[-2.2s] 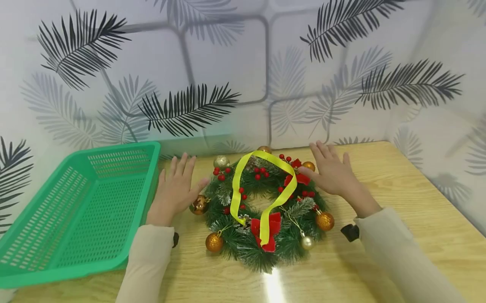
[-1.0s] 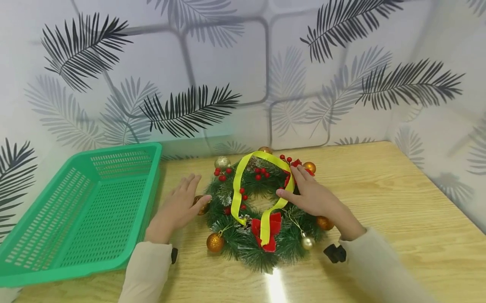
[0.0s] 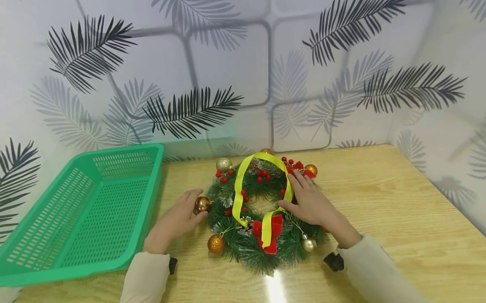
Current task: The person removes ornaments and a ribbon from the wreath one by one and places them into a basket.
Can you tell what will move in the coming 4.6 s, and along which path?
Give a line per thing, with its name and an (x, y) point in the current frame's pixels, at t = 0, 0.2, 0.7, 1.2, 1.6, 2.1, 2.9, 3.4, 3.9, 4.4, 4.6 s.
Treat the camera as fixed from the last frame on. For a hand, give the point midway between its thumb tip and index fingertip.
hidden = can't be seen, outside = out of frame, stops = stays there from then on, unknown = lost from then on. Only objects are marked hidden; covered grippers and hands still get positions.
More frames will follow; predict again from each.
shiny bronze ball ornament: (202, 205) (201, 205) (201, 202) (200, 195) (199, 191) (202, 185) (167, 182) (158, 188) (165, 192) (158, 193) (152, 193)
left hand: (209, 197) (208, 198) (209, 197) (208, 190) (208, 186) (210, 181) (177, 177) (168, 183) (174, 186) (171, 186) (165, 185)

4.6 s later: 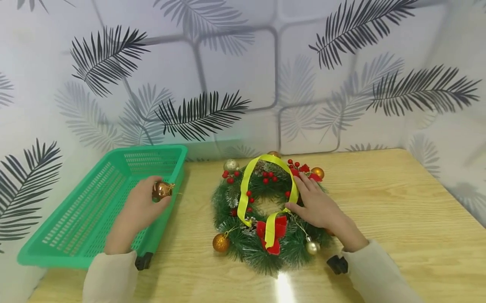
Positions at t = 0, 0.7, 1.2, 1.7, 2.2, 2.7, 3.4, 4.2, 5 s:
shiny bronze ball ornament: (160, 190) (138, 195) (139, 185) (140, 174) stops
orange glitter ball ornament: (221, 243) (221, 243) (221, 243) (221, 243) (221, 243) (221, 243) (220, 241) (220, 233) (216, 231)
left hand: (173, 185) (152, 189) (157, 188) (179, 192) (216, 208) (227, 224) (229, 233) (228, 227) (225, 225)

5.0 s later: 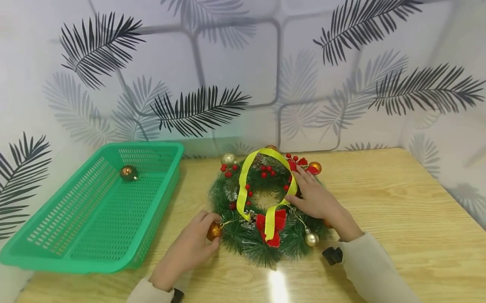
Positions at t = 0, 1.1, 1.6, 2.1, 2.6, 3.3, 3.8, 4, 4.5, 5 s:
orange glitter ball ornament: (213, 231) (211, 230) (200, 227) (176, 205) (148, 202) (125, 205) (115, 211) (114, 212) (134, 222) (134, 222)
left hand: (222, 224) (221, 227) (213, 224) (189, 202) (164, 197) (140, 202) (129, 207) (129, 208) (128, 206) (136, 200)

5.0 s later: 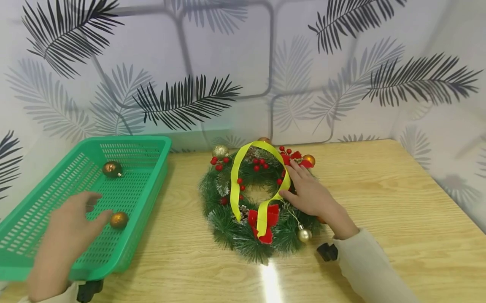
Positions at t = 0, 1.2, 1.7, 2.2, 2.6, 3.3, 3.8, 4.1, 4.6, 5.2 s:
pale gold glitter ball ornament: (220, 152) (220, 152) (220, 152) (220, 152) (220, 152) (220, 152) (220, 152) (220, 152) (207, 164) (207, 164)
green Christmas wreath: (260, 199) (260, 199) (260, 199) (260, 199) (260, 199) (260, 201) (260, 201) (256, 206) stops
left hand: (120, 199) (186, 186) (196, 172) (201, 162) (202, 161) (201, 162) (205, 157) (207, 158) (209, 158) (213, 157)

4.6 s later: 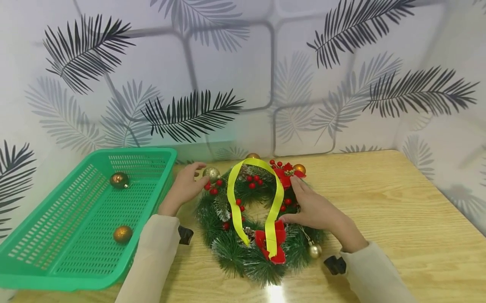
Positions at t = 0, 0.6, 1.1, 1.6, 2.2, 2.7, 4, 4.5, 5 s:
pale gold glitter ball ornament: (211, 174) (211, 174) (210, 174) (204, 170) (200, 167) (197, 164) (189, 162) (183, 166) (157, 168)
left hand: (213, 169) (217, 168) (219, 170) (215, 166) (211, 164) (208, 161) (203, 157) (198, 162) (177, 164)

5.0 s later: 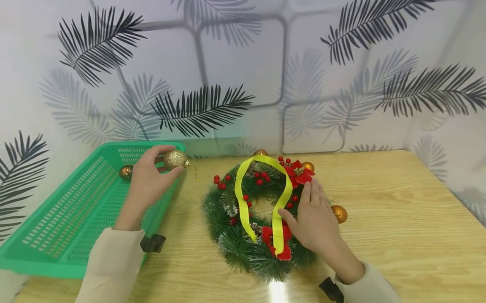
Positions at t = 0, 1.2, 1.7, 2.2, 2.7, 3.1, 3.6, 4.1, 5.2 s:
pale gold glitter ball ornament: (175, 160) (132, 168) (126, 169) (126, 177) (130, 191) (133, 194) (133, 195) (133, 196) (130, 196)
left hand: (186, 158) (148, 162) (141, 162) (141, 173) (145, 186) (147, 188) (148, 189) (147, 190) (143, 190)
right hand: (292, 193) (283, 210) (289, 210) (287, 209) (285, 207) (284, 206) (284, 206) (285, 207) (288, 198)

